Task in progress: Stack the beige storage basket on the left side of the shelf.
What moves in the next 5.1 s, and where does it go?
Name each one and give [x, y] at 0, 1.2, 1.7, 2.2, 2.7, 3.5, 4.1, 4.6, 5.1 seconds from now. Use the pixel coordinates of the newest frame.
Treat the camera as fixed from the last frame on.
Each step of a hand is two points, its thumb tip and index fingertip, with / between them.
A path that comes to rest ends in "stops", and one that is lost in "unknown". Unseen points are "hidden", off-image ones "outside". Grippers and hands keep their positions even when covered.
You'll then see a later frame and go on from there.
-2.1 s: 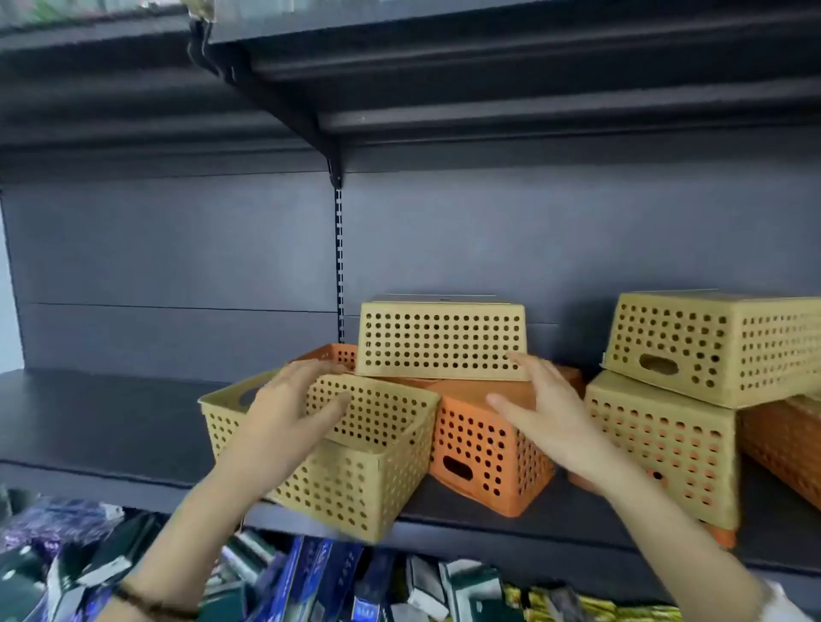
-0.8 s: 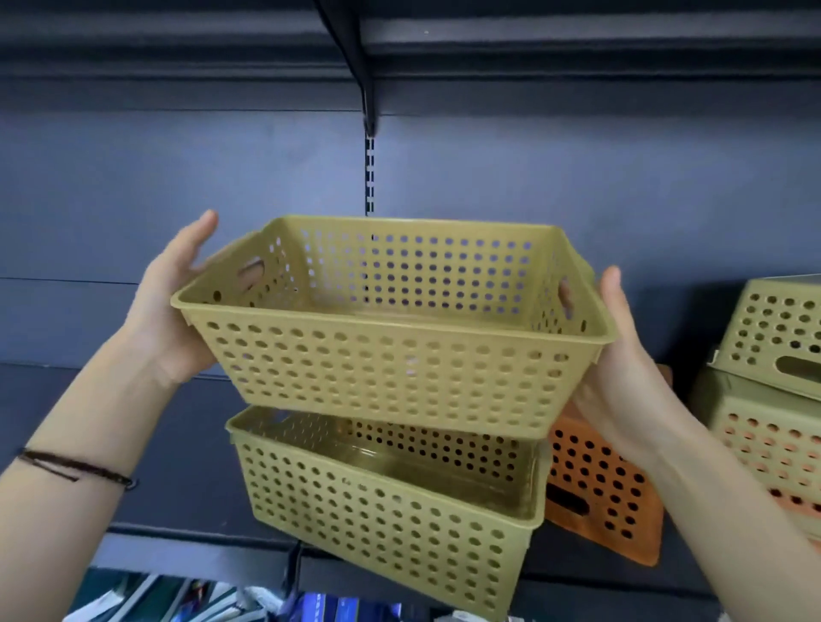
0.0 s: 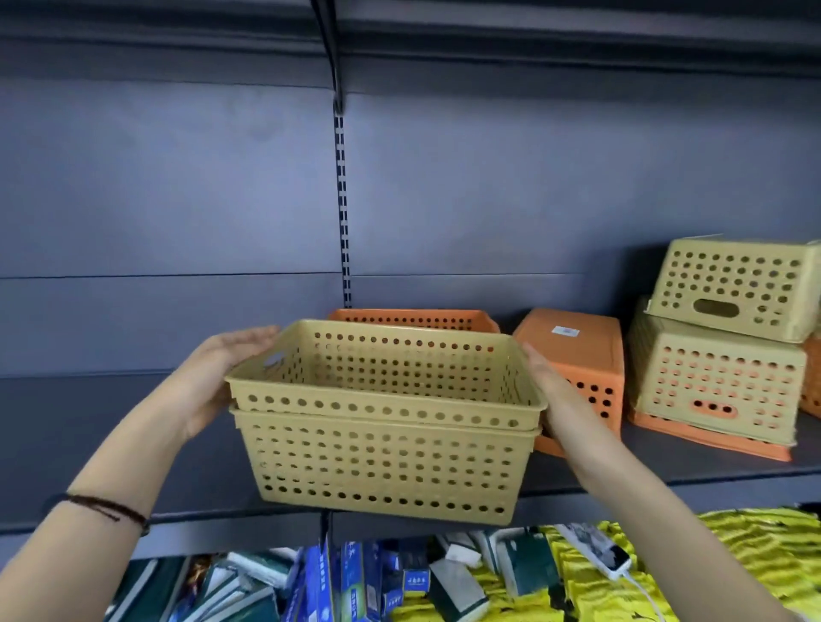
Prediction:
beige perforated basket: [389, 391] [339, 391] stops
beige perforated basket: [741, 287] [731, 287] [713, 287] [644, 246] [479, 187] [360, 316] [360, 351] [296, 351] [296, 351]
left hand: [270, 343]/[290, 335] [749, 298]/[710, 233] [786, 284]/[765, 243] [716, 204]/[710, 177] [454, 87]/[534, 108] [236, 275]/[241, 255] [238, 338]/[260, 334] [615, 348]/[573, 320] [743, 391]/[723, 314]
right hand: [527, 346]/[507, 327] [784, 341]/[819, 276] [810, 323]/[805, 286] [813, 284]/[815, 258] [787, 178]/[702, 175] [533, 242]/[502, 253] [513, 322]/[486, 307] [656, 385]/[640, 336] [772, 400]/[784, 326]

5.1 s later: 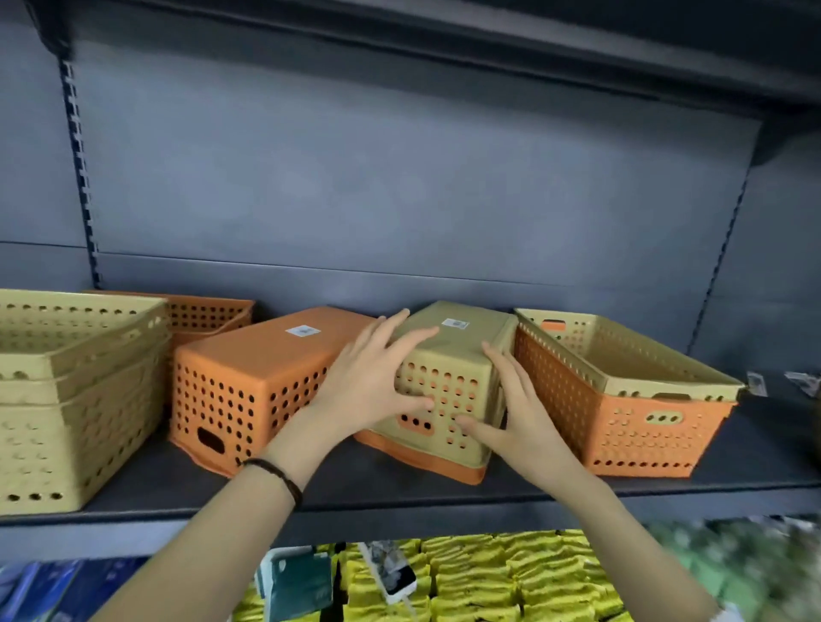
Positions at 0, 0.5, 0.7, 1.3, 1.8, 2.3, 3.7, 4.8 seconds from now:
beige perforated basket: [446, 382] [454, 379] [456, 381] [466, 355] [469, 328] [423, 240] [65, 191] outside
orange perforated basket: [423, 459] [423, 459] [423, 459] [453, 425] [442, 408] [437, 400] [443, 394] [443, 394]
left hand: [435, 408]/[437, 321] [432, 401]/[431, 334] [439, 431]/[437, 329] [463, 424]/[456, 299] [470, 389]/[455, 277] [449, 263]/[381, 179] outside outside
right hand: [454, 419]/[481, 338] [459, 475]/[518, 370] [462, 473]/[500, 370] [490, 421]/[513, 354] [488, 435]/[516, 374] [497, 462]/[498, 402] [214, 255]/[272, 209] outside/[59, 291]

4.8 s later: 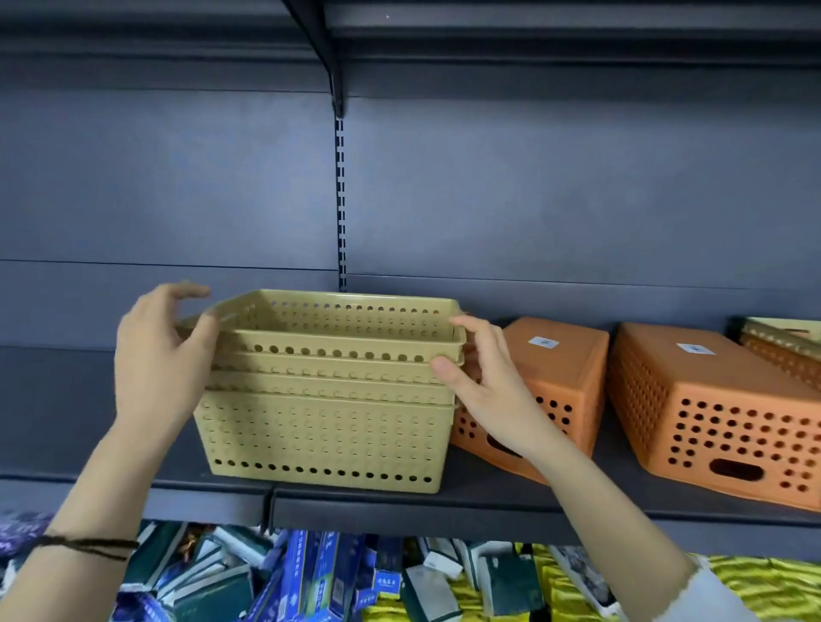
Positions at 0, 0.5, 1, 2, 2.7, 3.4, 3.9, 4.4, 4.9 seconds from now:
beige perforated basket: [331, 327] [340, 347] stops
beige perforated basket: [785, 333] [785, 333] outside outside outside [613, 258] [402, 259] [329, 278] [342, 273]
orange perforated basket: [789, 363] [789, 363] [789, 363] outside [760, 342] stops
left hand: [206, 311]/[210, 289] [654, 376]/[619, 365] outside outside outside [749, 226]/[703, 211] [334, 171]/[336, 103] [396, 234]/[426, 187] [245, 257]/[165, 197]
right hand: [433, 357]/[442, 314] [710, 395]/[676, 364] outside outside outside [762, 347]/outside [512, 278]/[503, 225] [393, 296]/[474, 175] [448, 249]/[464, 204]

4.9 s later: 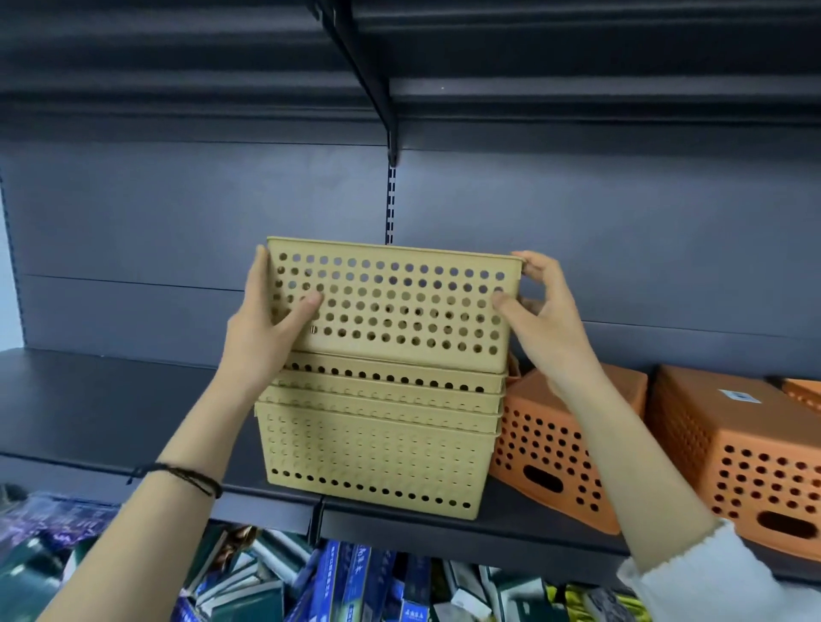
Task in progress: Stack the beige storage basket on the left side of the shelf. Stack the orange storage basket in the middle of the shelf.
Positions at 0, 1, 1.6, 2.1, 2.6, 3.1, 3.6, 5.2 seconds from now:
beige perforated basket: [375, 462] [309, 456] [263, 453] [229, 451] stops
beige perforated basket: [377, 408] [311, 407] [263, 405] [230, 403] stops
beige perforated basket: [377, 390] [311, 387] [263, 386] [229, 385] stops
beige perforated basket: [380, 372] [312, 370] [262, 368] [227, 367] stops
beige perforated basket: [391, 305] [307, 335] [261, 332] [226, 329] stops
orange perforated basket: [492, 365] [492, 365] [492, 365] [492, 365] [492, 365] [492, 365] [492, 365] [485, 396]
left hand: [319, 290]/[259, 238] [248, 376]/[196, 329] unknown
right hand: [494, 290]/[510, 251] [410, 377]/[432, 319] unknown

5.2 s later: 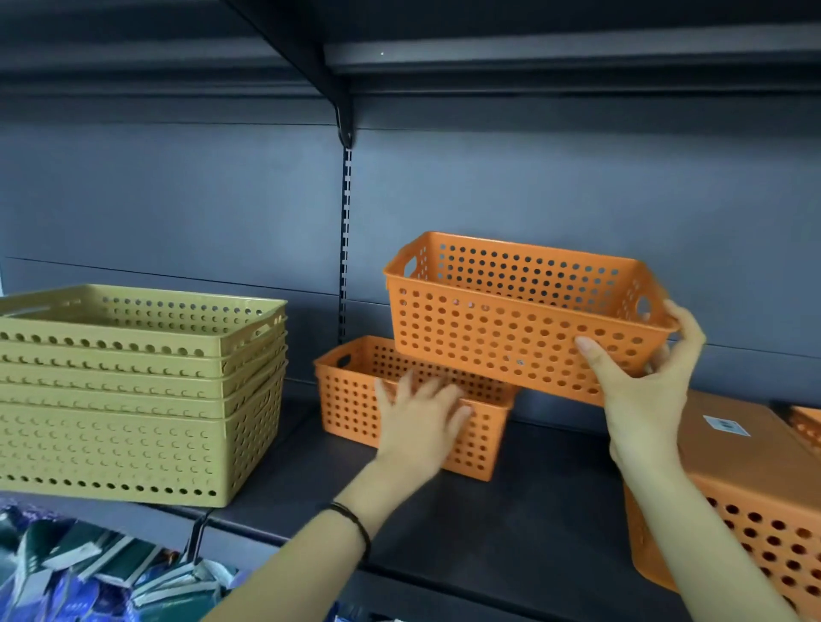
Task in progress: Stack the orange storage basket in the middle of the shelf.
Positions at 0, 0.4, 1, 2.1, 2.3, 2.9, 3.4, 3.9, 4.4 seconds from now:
orange perforated basket: [413, 408] [454, 435] stops
orange perforated basket: hidden hidden [462, 359] [450, 382] stops
orange perforated basket: [738, 494] [738, 494] [738, 494] [738, 494] [762, 512] [668, 420] [630, 372] [501, 319] [468, 332]

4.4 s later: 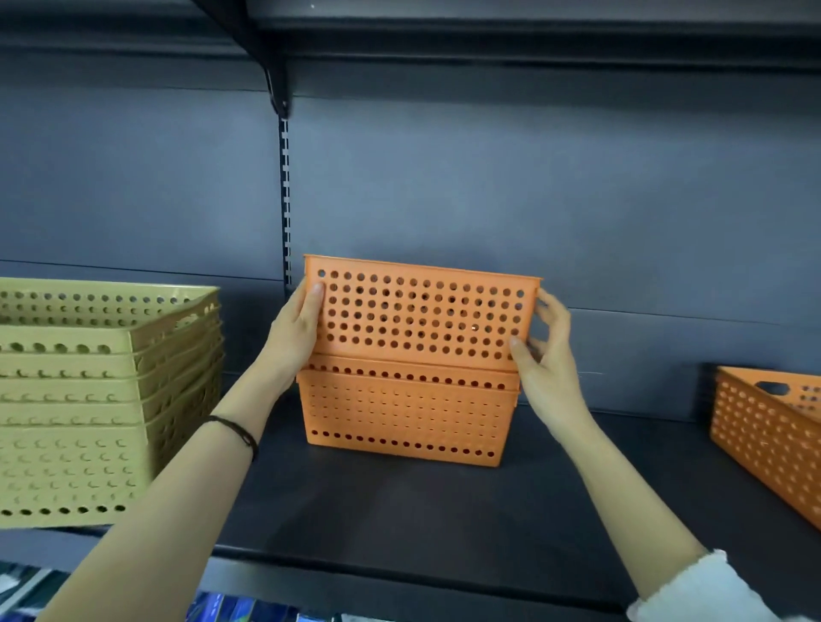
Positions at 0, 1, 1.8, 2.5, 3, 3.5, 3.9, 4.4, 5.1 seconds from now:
orange perforated basket: [405, 423] [405, 423] [405, 423] [405, 423] [405, 423] [405, 423] [405, 423] [405, 423] [386, 415]
orange perforated basket: [408, 375] [408, 375] [408, 375] [408, 375] [408, 375] [408, 375] [408, 375] [408, 375] [387, 369]
orange perforated basket: [421, 312] [407, 335] [407, 335] [407, 335] [407, 335] [407, 335] [407, 335] [407, 335] [389, 352]
orange perforated basket: [774, 436] [774, 436] outside [744, 456] [724, 432] [590, 291] [451, 261] [398, 286] [389, 323]
left hand: [319, 279]/[332, 279] [510, 418]/[499, 391] outside outside [726, 430]/[663, 384] [545, 271]/[517, 254] [365, 204]/[324, 186] [307, 236]/[277, 222] [310, 320]/[284, 305]
right hand: [507, 335]/[529, 289] [618, 432]/[600, 397] outside outside outside [774, 315]/outside [578, 272]/[628, 208] [483, 289]/[524, 241] [465, 345]/[497, 317]

